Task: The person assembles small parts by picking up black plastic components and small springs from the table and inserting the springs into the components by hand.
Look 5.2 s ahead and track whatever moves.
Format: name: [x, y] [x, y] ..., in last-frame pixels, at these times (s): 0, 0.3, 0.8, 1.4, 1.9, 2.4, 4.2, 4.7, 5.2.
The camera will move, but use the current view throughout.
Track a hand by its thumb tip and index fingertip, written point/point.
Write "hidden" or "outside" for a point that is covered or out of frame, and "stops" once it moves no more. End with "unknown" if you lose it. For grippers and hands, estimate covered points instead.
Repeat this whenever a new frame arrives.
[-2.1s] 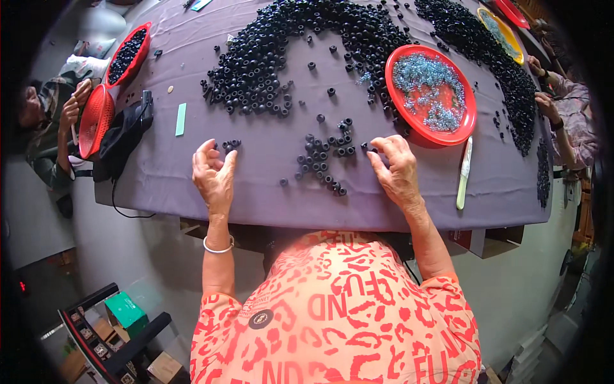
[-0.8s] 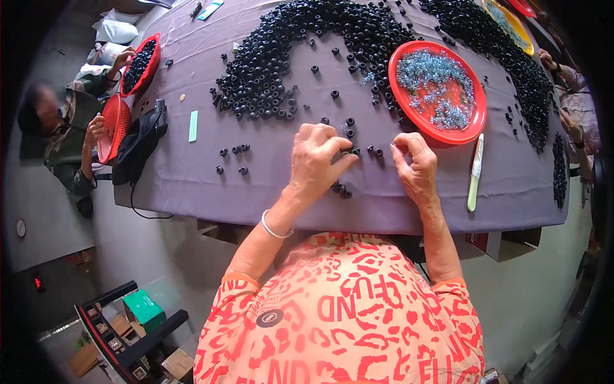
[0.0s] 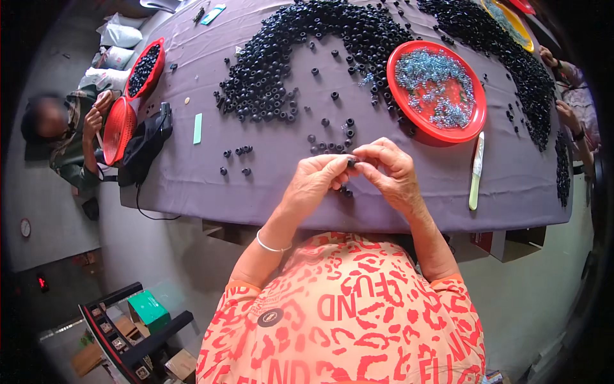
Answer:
black plastic cap: [351, 163] [346, 181] [345, 193] [324, 187] [343, 194] [348, 211] [324, 208] [340, 215] [340, 218]
small black plastic plug: hidden hidden hidden hidden [351, 152] [351, 152] [353, 175] [346, 217] [347, 219]
left hand: [342, 159]/[353, 162] [338, 176]/[349, 181] [340, 191]/[350, 196] [317, 186]/[330, 183] [334, 190]/[349, 191] [344, 207]/[355, 210] [324, 205]/[335, 208] [337, 211]/[350, 211] [339, 212]/[350, 215]
right hand: [362, 165]/[358, 154] [355, 184]/[352, 177] [356, 196]/[354, 190] [367, 162]/[363, 154] [354, 197]/[358, 191] [357, 219]/[361, 212] [363, 173]/[360, 165] [358, 223]/[359, 215] [356, 226]/[357, 219]

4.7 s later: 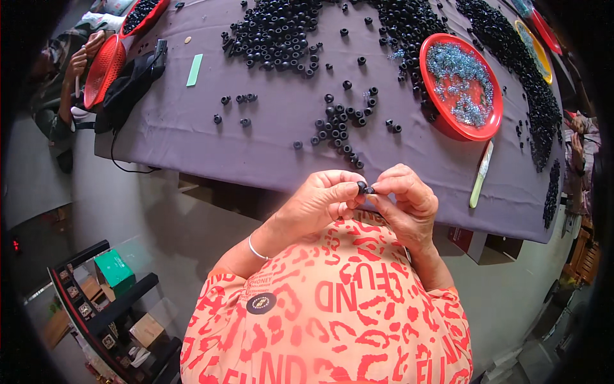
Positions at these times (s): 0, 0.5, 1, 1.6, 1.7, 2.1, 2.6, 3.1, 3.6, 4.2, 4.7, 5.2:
black plastic cap: [362, 187] [363, 191] [358, 206] [352, 236] [348, 235] [308, 148] [269, 72] stops
black plastic cap: [354, 158] [354, 158] [354, 158] [354, 158] [354, 158] [354, 158] [356, 163] [361, 188] [342, 175] [347, 168] [345, 185] [346, 200]
small black plastic plug: [370, 190] [369, 193] [360, 209] hidden hidden hidden hidden hidden hidden hidden hidden hidden
small black plastic plug: [389, 123] [389, 123] [389, 123] [389, 123] [389, 123] [389, 123] [389, 123] [389, 123] [388, 124] [368, 160] [382, 151] [395, 144]
left hand: [351, 182]/[362, 184] [352, 184]/[361, 189] [350, 199]/[353, 204] [343, 237]/[342, 240] [341, 234]/[340, 239] [275, 129]/[274, 133] [333, 149]/[336, 149] [354, 181]/[358, 188] [335, 170]/[340, 173] [337, 162]/[345, 168] [341, 180]/[344, 184] [344, 202]/[345, 201]
right hand: [370, 199]/[377, 191] [367, 202]/[372, 194] [364, 215]/[360, 201] [348, 247]/[354, 235] [345, 241]/[350, 230] [361, 170]/[367, 157] [363, 170]/[364, 154] [367, 196]/[365, 187] [395, 128]/[395, 118] [375, 165]/[373, 158] [403, 152]/[403, 145] [373, 96]/[372, 90]

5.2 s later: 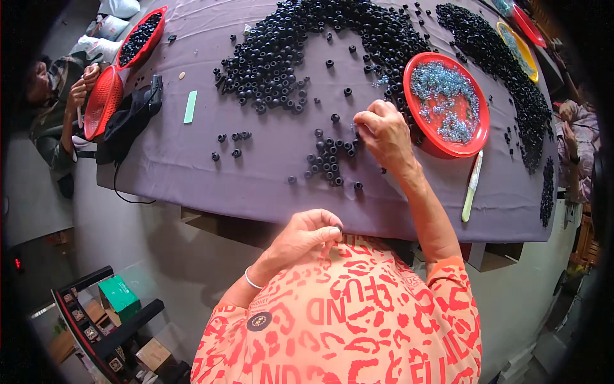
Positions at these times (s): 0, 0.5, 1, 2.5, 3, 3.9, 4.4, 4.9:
black plastic cap: [340, 228] [324, 193] [347, 204] [336, 218] [352, 217] [354, 225] [354, 226] [350, 229]
small black plastic plug: [383, 171] [383, 171] [383, 171] [385, 167] [372, 214] [361, 228] [359, 229] [354, 233]
left hand: [338, 231]/[339, 229] [319, 192]/[327, 192] [338, 198]/[349, 202] [332, 215]/[335, 220] [344, 212]/[351, 217] [345, 220]/[355, 224] [344, 220]/[351, 225] [343, 224]/[343, 230]
right hand: [360, 125]/[359, 119] [364, 156]/[363, 147] [364, 213]/[365, 206] [386, 171]/[388, 161] [377, 214]/[377, 203] [364, 232]/[368, 227] [361, 233]/[364, 229] [356, 238]/[351, 221]

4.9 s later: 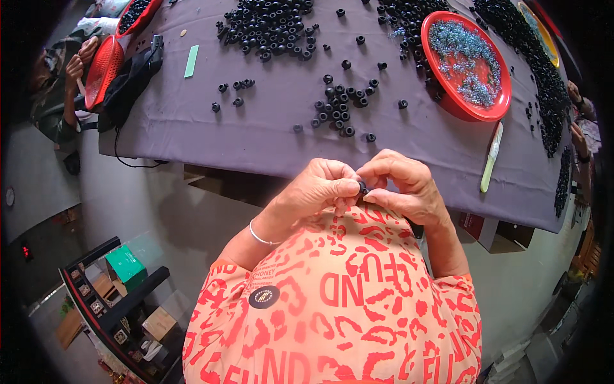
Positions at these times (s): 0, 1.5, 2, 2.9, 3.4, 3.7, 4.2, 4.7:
black plastic cap: [362, 186] [250, 84] [249, 76] stops
black plastic cap: [346, 64] [346, 64] [346, 64] [346, 64] [347, 67] [351, 73] [358, 126] [357, 146]
clump of small metal springs: [398, 32] [398, 32] [390, 42] [376, 61] [380, 63] stops
left hand: [354, 182]/[354, 188] [248, 91]/[242, 85] [248, 86]/[240, 79] [325, 119]/[322, 106] [342, 75]/[341, 63] [350, 86]/[346, 77] [354, 136]/[355, 124] [355, 154]/[357, 143]
right hand: [368, 197]/[363, 178] [395, 92]/[397, 77] [395, 49]/[393, 41] [360, 94]/[356, 88] [405, 109]/[406, 104] [404, 118]/[407, 114] [367, 139]/[368, 133] [370, 155]/[373, 149]

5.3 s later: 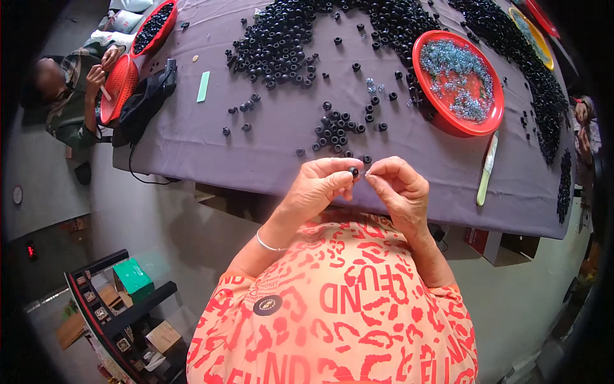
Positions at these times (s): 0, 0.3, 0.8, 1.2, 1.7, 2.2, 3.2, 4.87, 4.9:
black plastic cap: [353, 172] [355, 181] [352, 197] [353, 207] [348, 225] [329, 180] [331, 163] [360, 180] [360, 180]
small black plastic plug: hidden hidden hidden hidden hidden hidden [359, 146] [370, 183] [371, 183]
left hand: [346, 176]/[356, 162] [349, 183]/[354, 176] [349, 198]/[354, 194] [350, 212]/[354, 205] [347, 229]/[348, 228] [325, 185]/[330, 184] [327, 167]/[335, 165] [352, 181]/[360, 182] [352, 181]/[361, 182]
right hand: [369, 181]/[371, 175] [362, 189]/[366, 185] [357, 208]/[362, 201] [357, 219]/[357, 204] [353, 229]/[353, 216] [354, 135]/[347, 124] [362, 150]/[360, 141] [375, 190]/[376, 182] [375, 190]/[376, 182]

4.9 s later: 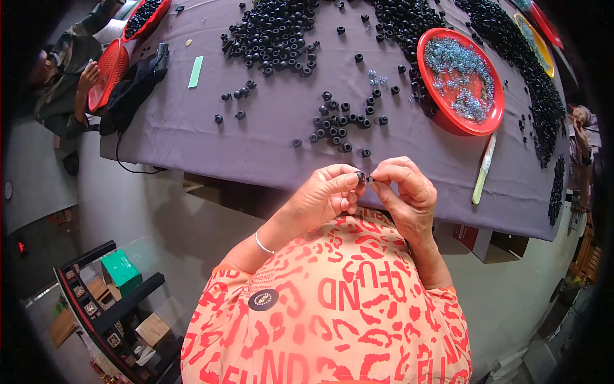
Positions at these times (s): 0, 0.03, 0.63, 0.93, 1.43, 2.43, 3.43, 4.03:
black plastic cap: [360, 176] [360, 176] [359, 183] [359, 184] [360, 186] [353, 197] [346, 235] hidden
small black plastic plug: [369, 179] [371, 178] [366, 186] [364, 187] [364, 188] [358, 201] hidden hidden
left hand: [351, 176]/[359, 177] [351, 176]/[359, 177] [351, 181]/[356, 183] [351, 181]/[356, 185] [351, 183]/[356, 186] [347, 195]/[348, 199] [345, 236]/[341, 236] [266, 118]/[257, 124]
right hand: [374, 186]/[376, 178] [374, 186]/[376, 178] [371, 189]/[373, 184] [370, 190]/[371, 184] [370, 192]/[372, 186] [363, 210]/[359, 196] [350, 243]/[349, 231] [346, 182]/[343, 165]

